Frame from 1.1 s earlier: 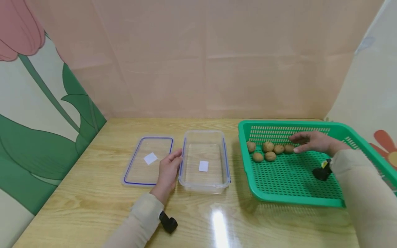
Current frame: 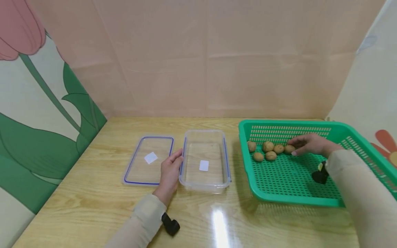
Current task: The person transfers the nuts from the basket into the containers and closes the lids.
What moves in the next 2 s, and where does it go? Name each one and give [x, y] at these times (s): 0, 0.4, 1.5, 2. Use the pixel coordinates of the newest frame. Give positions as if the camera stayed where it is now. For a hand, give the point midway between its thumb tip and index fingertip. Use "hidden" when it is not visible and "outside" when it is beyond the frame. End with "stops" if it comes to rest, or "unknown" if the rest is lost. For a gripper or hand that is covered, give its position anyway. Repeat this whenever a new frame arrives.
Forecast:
brown walnut: [290, 149] [289, 150] [288, 130] [273, 125]
right hand: [297, 149] [296, 152] [296, 132] [279, 126]

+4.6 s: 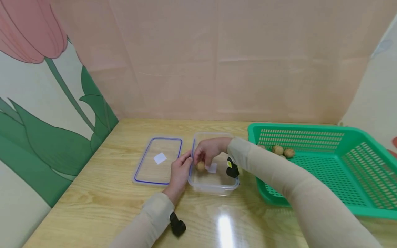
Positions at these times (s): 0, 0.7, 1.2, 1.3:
right hand: [209, 168] [208, 170] [211, 153] [213, 151]

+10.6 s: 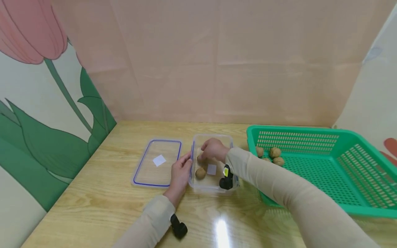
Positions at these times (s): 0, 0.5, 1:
right hand: [208, 154] [207, 138] [231, 125]

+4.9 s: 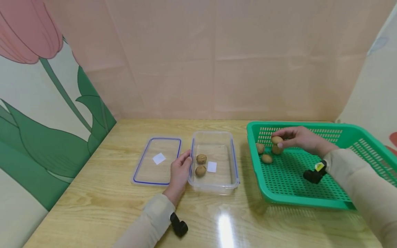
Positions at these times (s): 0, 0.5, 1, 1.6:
brown walnut: [277, 140] [272, 136] [258, 130] [238, 126]
right hand: [282, 141] [278, 136] [264, 130] [243, 125]

